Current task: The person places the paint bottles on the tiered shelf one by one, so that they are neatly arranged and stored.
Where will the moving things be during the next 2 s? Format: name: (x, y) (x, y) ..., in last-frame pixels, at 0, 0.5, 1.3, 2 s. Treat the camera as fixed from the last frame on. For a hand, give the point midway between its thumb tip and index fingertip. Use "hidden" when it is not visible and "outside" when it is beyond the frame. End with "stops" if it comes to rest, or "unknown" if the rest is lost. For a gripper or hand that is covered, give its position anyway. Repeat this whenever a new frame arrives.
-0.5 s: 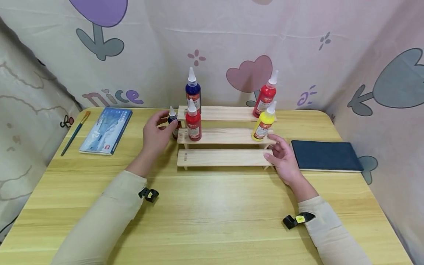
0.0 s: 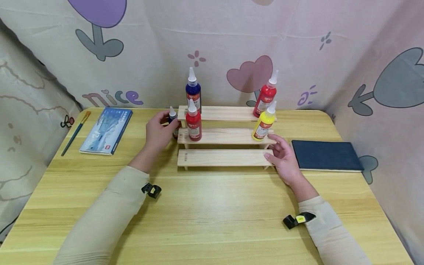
dark blue paint bottle: (174, 122) (170, 125) (157, 136) (167, 146)
left hand: (170, 115) (164, 116) (146, 126) (157, 135)

